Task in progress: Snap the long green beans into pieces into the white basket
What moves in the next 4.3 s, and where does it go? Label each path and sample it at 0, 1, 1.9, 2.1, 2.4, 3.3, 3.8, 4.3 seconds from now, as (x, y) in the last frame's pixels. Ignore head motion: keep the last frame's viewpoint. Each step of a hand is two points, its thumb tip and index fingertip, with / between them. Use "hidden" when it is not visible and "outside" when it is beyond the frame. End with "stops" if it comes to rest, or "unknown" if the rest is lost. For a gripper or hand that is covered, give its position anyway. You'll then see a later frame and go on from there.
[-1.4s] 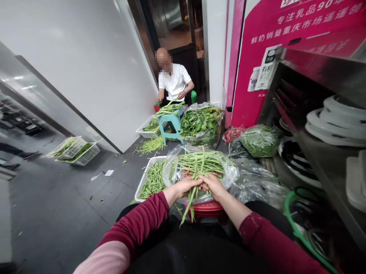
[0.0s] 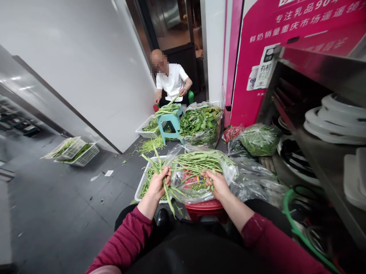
bunch of long green beans: (165, 183) (172, 180) (183, 174) (192, 167) (197, 170) (188, 171) (184, 177) (178, 178)
handful of snapped green bean pieces: (211, 183) (210, 191) (208, 191) (209, 192) (207, 184) (208, 192) (207, 183) (209, 191)
left hand: (169, 169)/(170, 169) (181, 171)/(181, 172) (194, 171)/(191, 179) (199, 175)/(196, 177) (203, 172)/(201, 176) (193, 163)/(193, 164) (194, 171)/(193, 177) (182, 162)/(184, 166)
right hand: (206, 170)/(204, 170) (202, 184)/(200, 190) (199, 181)/(196, 186) (199, 178)/(200, 183) (202, 170)/(204, 174) (197, 182)/(198, 184) (200, 176)/(202, 174) (198, 181)/(197, 185)

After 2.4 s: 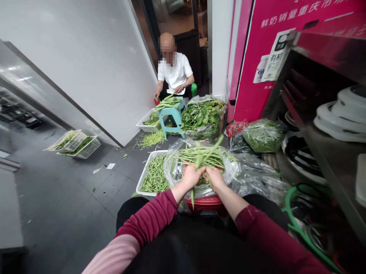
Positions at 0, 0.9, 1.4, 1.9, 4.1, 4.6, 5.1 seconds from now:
bunch of long green beans: (198, 166) (189, 167) (185, 173) (179, 174) (191, 174) (185, 169) (178, 162)
handful of snapped green bean pieces: (208, 180) (209, 188) (208, 179) (211, 188) (209, 185) (209, 193) (213, 183)
left hand: (204, 168)/(203, 172) (195, 158)/(195, 160) (195, 168)/(194, 173) (183, 157)/(185, 162) (204, 172)/(201, 174) unknown
right hand: (203, 166)/(205, 170) (198, 178)/(199, 180) (201, 172)/(204, 170) (199, 177)/(198, 181) (198, 177)/(198, 176) (196, 187)/(198, 187) (203, 173)/(206, 175)

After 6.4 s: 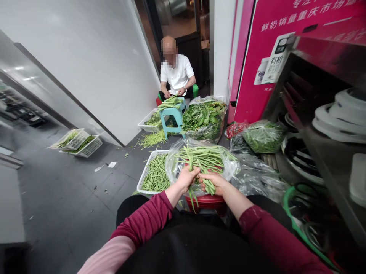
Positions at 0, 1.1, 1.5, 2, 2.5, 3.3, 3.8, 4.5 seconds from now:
bunch of long green beans: (190, 170) (188, 167) (181, 160) (191, 163) (190, 167) (194, 177) (192, 179) (189, 176)
handful of snapped green bean pieces: (209, 185) (213, 179) (210, 187) (210, 182) (208, 182) (212, 177) (211, 186) (209, 181)
left hand: (201, 167)/(198, 170) (195, 158)/(195, 161) (181, 145)/(183, 149) (201, 160)/(200, 165) (191, 152)/(193, 156) (204, 171)/(202, 179) (204, 176)/(202, 170) (200, 165)/(196, 170)
right hand: (199, 174)/(199, 177) (205, 169)/(207, 168) (199, 180)/(199, 180) (203, 173)/(206, 173) (199, 173)/(200, 174) (206, 167)/(207, 169) (202, 176)/(201, 176) (204, 170)/(205, 172)

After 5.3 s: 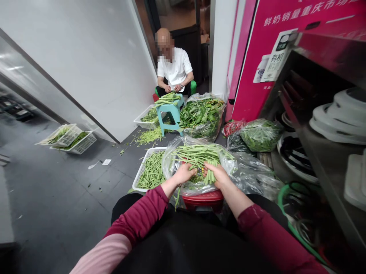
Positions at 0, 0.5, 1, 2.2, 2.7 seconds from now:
handful of snapped green bean pieces: (210, 175) (210, 177) (209, 177) (212, 175) (208, 191)
left hand: (198, 169)/(196, 172) (193, 178)/(190, 178) (190, 174)/(188, 172) (190, 175)/(187, 176) (190, 177)/(189, 178)
right hand: (204, 163)/(206, 164) (201, 167)/(202, 166) (199, 165)/(203, 168) (206, 164)/(208, 166) (200, 181)/(198, 182)

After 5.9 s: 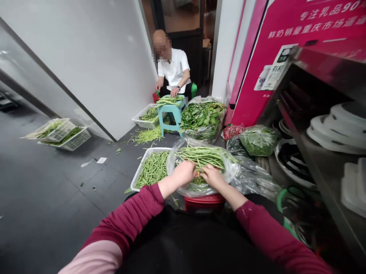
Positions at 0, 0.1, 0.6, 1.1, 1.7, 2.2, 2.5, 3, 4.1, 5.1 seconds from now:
single long green bean: (201, 170) (202, 168) (234, 161) (236, 165) (233, 164) (222, 177) (229, 175) (218, 175) (229, 175) (222, 163)
left hand: (198, 171)/(195, 171) (200, 164)/(198, 166) (213, 180)/(213, 187) (212, 180)/(213, 187) (210, 183)/(209, 188) (213, 149)/(212, 154) (207, 152)/(202, 158) (210, 158)/(206, 162) (221, 182)/(218, 190) (194, 159)/(192, 159)
right hand: (202, 174)/(199, 169) (203, 170)/(201, 170) (224, 161)/(221, 164) (227, 165)/(223, 166) (227, 162)/(222, 164) (219, 166)/(216, 177) (225, 160)/(225, 171) (215, 169)/(215, 175) (225, 161)/(225, 170) (213, 163)/(217, 166)

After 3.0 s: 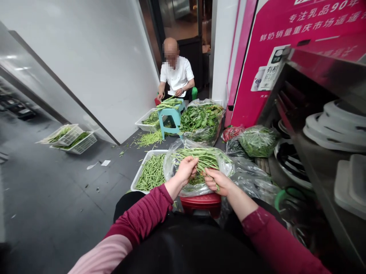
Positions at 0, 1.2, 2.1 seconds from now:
single long green bean: (207, 174) (220, 174) (214, 164)
left hand: (199, 157)/(196, 162) (208, 181)/(205, 189) (190, 160)/(188, 160)
right hand: (204, 168)/(205, 175) (215, 161)/(216, 170) (205, 163)/(209, 166)

